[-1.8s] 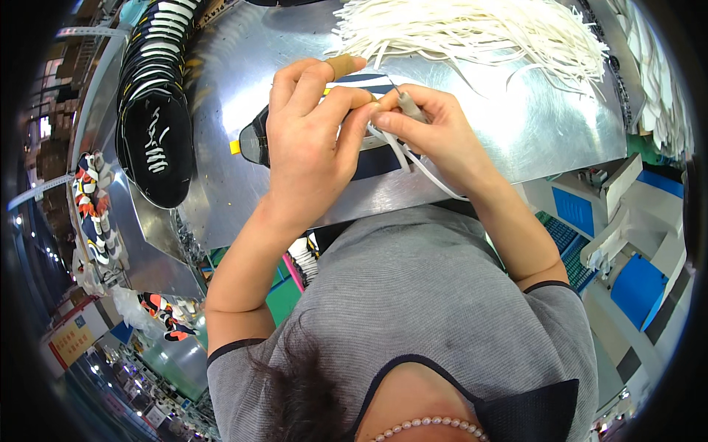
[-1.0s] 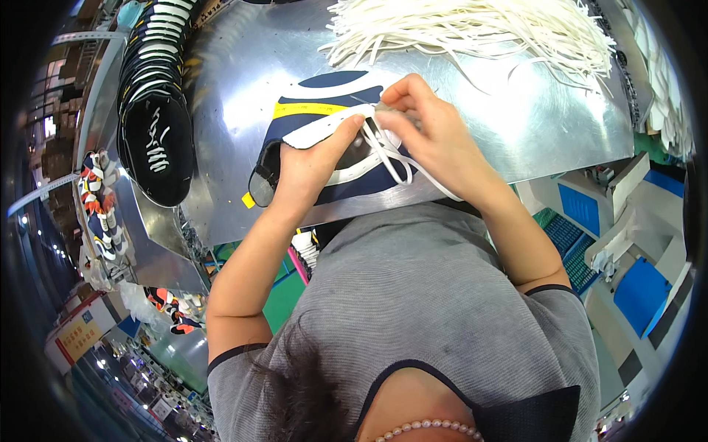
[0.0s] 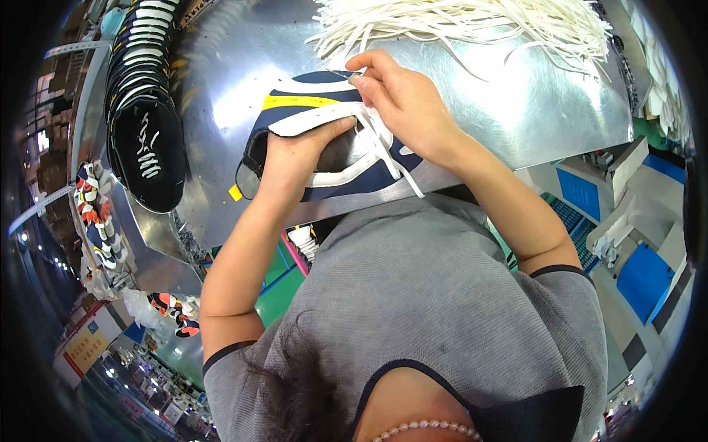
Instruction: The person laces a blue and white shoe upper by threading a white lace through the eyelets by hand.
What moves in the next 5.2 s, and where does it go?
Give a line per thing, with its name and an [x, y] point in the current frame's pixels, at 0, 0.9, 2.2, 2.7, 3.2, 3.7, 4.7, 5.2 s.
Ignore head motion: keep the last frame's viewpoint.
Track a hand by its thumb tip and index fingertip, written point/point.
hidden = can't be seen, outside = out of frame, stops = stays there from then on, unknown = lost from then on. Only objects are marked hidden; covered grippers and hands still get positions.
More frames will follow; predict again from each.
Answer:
navy and white shoe upper: [337, 138] [336, 134] [330, 147] [325, 157] [322, 161] [327, 157] [336, 145] [341, 146]
white shoelace: [379, 141] [368, 129] [404, 192] [358, 180] [353, 156] [364, 158] [341, 160] [362, 142]
lacing awl with wrapped handle: [357, 80] [386, 130] [328, 149] [355, 148] [352, 101] [363, 135] [331, 134] [374, 135]
left hand: [351, 122]/[340, 101] [347, 152]/[317, 133] [345, 182]/[333, 183] [351, 190]/[337, 193] [343, 166]/[288, 122] [333, 148]/[303, 129] [327, 156]/[311, 131] [335, 132]/[309, 110]
right hand: [356, 82]/[356, 71] [382, 133]/[381, 109] [327, 163]/[322, 148] [348, 174]/[339, 156] [325, 128]/[322, 116] [355, 141]/[364, 128] [337, 140]/[346, 128] [378, 137]/[369, 129]

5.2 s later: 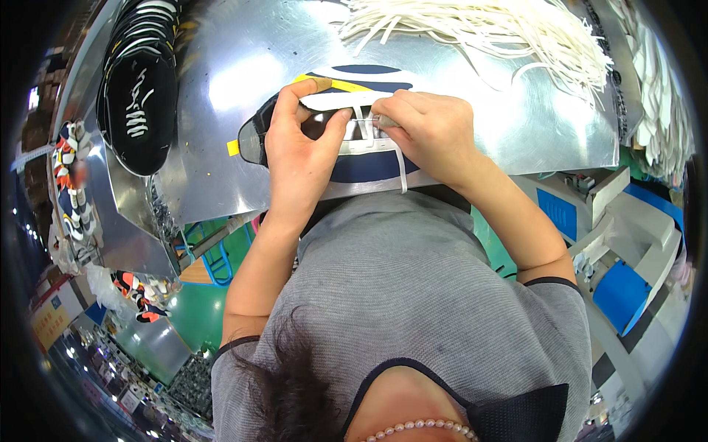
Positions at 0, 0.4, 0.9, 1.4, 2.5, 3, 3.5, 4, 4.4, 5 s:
navy and white shoe upper: [348, 127] [349, 125] [347, 127] [344, 125] [335, 67] [334, 70] [341, 104] [344, 98] [342, 96] [335, 103]
white shoelace: [370, 127] [373, 128] [360, 124] [365, 118] [354, 67] [368, 91] [372, 97] [375, 96] [373, 93] [361, 115]
lacing awl with wrapped handle: [383, 122] [397, 156] [381, 122] [390, 99] [411, 209] [409, 199] [404, 84] [404, 128] [400, 131] [434, 139]
left hand: [345, 112]/[322, 87] [341, 104]/[321, 82] [342, 109]/[329, 80] [337, 121]/[337, 82] [339, 102]/[325, 93] [330, 113]/[326, 86] [354, 131]/[348, 101] [363, 122]/[344, 115] [363, 124]/[346, 116] [349, 143]/[339, 138]
right hand: [385, 124]/[380, 114] [395, 147]/[382, 141] [365, 128]/[372, 127] [364, 102]/[367, 102] [414, 207]/[403, 198] [386, 215]/[385, 207] [376, 88]/[378, 71] [402, 131]/[410, 120] [399, 132]/[409, 126] [423, 146]/[428, 133]

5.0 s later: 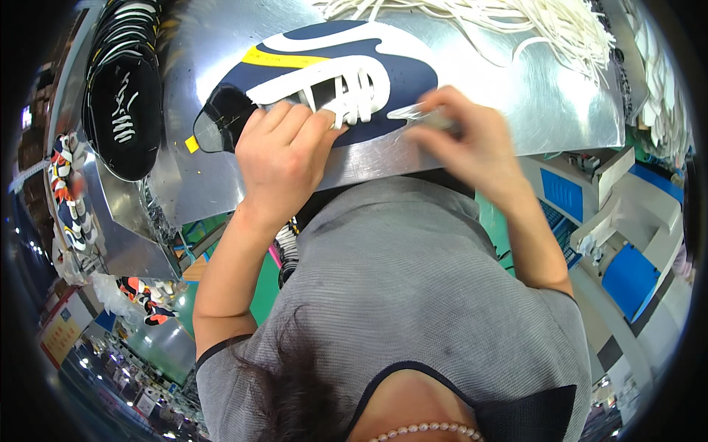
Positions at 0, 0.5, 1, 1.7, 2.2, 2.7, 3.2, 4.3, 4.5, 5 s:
navy and white shoe upper: [323, 86] [318, 99] [332, 91] [328, 97] [325, 97] [327, 93] [335, 94] [342, 78] [338, 75] [324, 77]
white shoelace: [352, 97] [343, 123] [362, 100] [355, 98] [362, 107] [339, 115] [364, 93] [345, 79] [341, 74] [352, 71]
lacing awl with wrapped handle: [434, 119] [361, 91] [368, 75] [380, 47] [378, 68] [394, 62] [409, 57] [381, 161] [374, 156] [384, 109]
left hand: [341, 128]/[329, 123] [340, 136]/[334, 127] [347, 134]/[340, 122] [312, 69]/[304, 54] [345, 87]/[310, 56] [329, 90]/[315, 57] [335, 83]/[293, 38] [327, 44]/[320, 39] [320, 39]/[312, 34] [329, 119]/[317, 96]
right hand: [422, 127]/[426, 112] [361, 108]/[356, 89] unknown

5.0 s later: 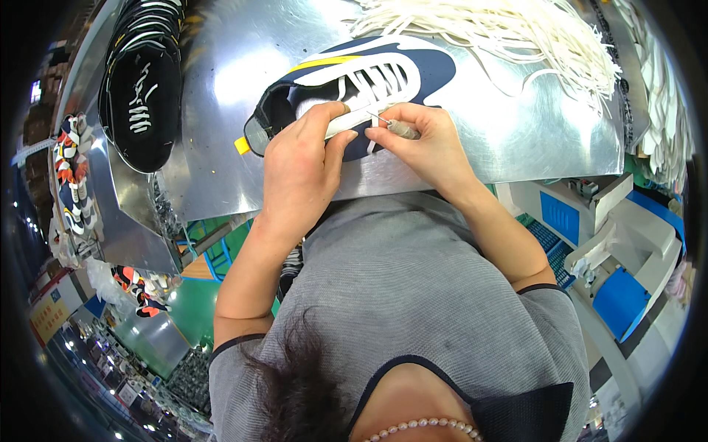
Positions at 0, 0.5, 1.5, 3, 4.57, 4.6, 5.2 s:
navy and white shoe upper: [348, 95] [347, 103] [345, 104] [344, 146] [332, 142] [331, 143] [310, 143]
white shoelace: [374, 91] [366, 93] [376, 99] [372, 146] [361, 139] [363, 138] [345, 133]
lacing awl with wrapped handle: [400, 129] [400, 98] [424, 65] [426, 115] [428, 109] [432, 100] [435, 83]
left hand: [349, 135]/[341, 113] [355, 125]/[337, 112] [362, 145]/[346, 111] [356, 169]/[349, 136] [356, 156]/[352, 126] [355, 156]/[351, 124] [316, 158]/[338, 125]
right hand: [369, 136]/[373, 131] [363, 99]/[370, 91] [425, 71]/[422, 74] [401, 117]/[404, 100] [412, 119]/[411, 107] [413, 110]/[411, 99] [412, 86]/[410, 80]

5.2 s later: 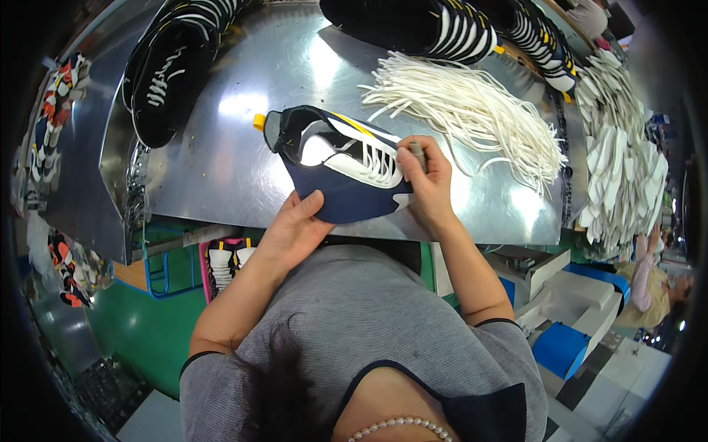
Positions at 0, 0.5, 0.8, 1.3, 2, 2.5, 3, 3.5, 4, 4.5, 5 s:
navy and white shoe upper: [345, 164] [352, 153] [352, 151] [356, 154] [360, 149] [182, 122] [163, 88] [178, 80] stops
white shoelace: [376, 162] [377, 154] [372, 159] [372, 162] [378, 159] [249, 110] [167, 89] [172, 81] stops
lacing awl with wrapped handle: [417, 155] [406, 171] [396, 155] [391, 156] [429, 151] [419, 135] [421, 113] [437, 167] [452, 191] [357, 134] [375, 141]
navy and white shoe upper: [382, 22] [382, 22] [382, 22] [382, 22] [382, 22] [382, 22] [382, 22] [356, 12] [312, 139] [298, 143] [326, 137]
white shoelace: hidden hidden hidden hidden hidden hidden hidden [357, 209] [419, 245] [339, 228] [346, 220]
left hand: [314, 188]/[332, 170] [307, 165]/[317, 154] [306, 173]/[301, 138] [356, 148]/[346, 118] [306, 179]/[272, 148] [233, 165]/[223, 144] [227, 75]/[208, 50] outside [372, 174]/[380, 154] [327, 106]/[333, 136] [349, 134]/[356, 130]
right hand: [400, 153]/[398, 149] [391, 173]/[392, 162] [388, 155]/[394, 148] [390, 162]/[395, 156] [415, 153]/[416, 153] [404, 135]/[410, 124] [416, 112]/[419, 104] [421, 176]/[416, 172] [433, 197]/[425, 199] [336, 130]/[347, 121] [358, 140]/[372, 130]

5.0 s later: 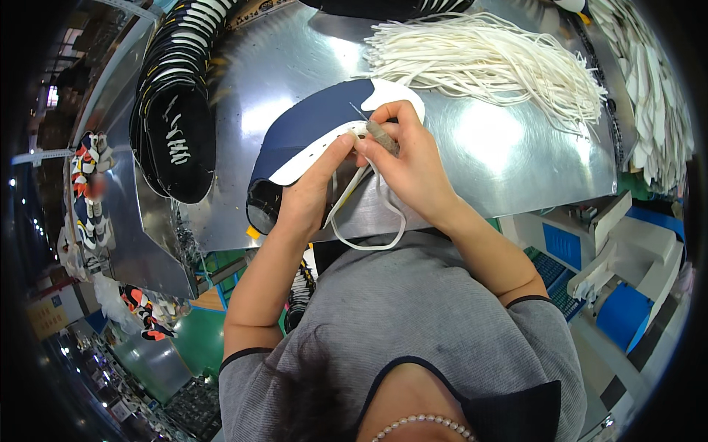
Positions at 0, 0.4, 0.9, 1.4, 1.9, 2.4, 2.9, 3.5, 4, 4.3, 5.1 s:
lacing awl with wrapped handle: [381, 136] [395, 158] [369, 148] [406, 103] [421, 110] [383, 129] [430, 160] [480, 260] [394, 135] [385, 115] [387, 167]
navy and white shoe upper: [326, 149] [331, 161] [329, 181] [314, 153] [321, 130] [288, 98] [261, 68] [258, 57] [326, 154] [325, 151] [333, 150]
white shoelace: [371, 227] [375, 217] [387, 241] [352, 212] [371, 188] [365, 158] [364, 93] [356, 81] [375, 141] [369, 139] [361, 124]
left hand: [349, 138]/[357, 130] [352, 149]/[359, 143] [367, 168]/[365, 149] [329, 154]/[326, 141] [332, 164]/[323, 148] [322, 147]/[319, 128] [289, 121]/[277, 102] [270, 100]/[261, 76] [333, 181]/[326, 161] [358, 161]/[343, 149] [358, 148]/[342, 152]
right hand: [361, 141]/[374, 125] [389, 157]/[392, 148] [368, 153]/[378, 143] [369, 125]/[384, 96] [398, 109]/[398, 107] [352, 141]/[346, 131] [403, 166]/[405, 170] [462, 274]/[461, 266] [364, 145]/[358, 140] [351, 119]/[351, 114] [378, 165]/[384, 164]

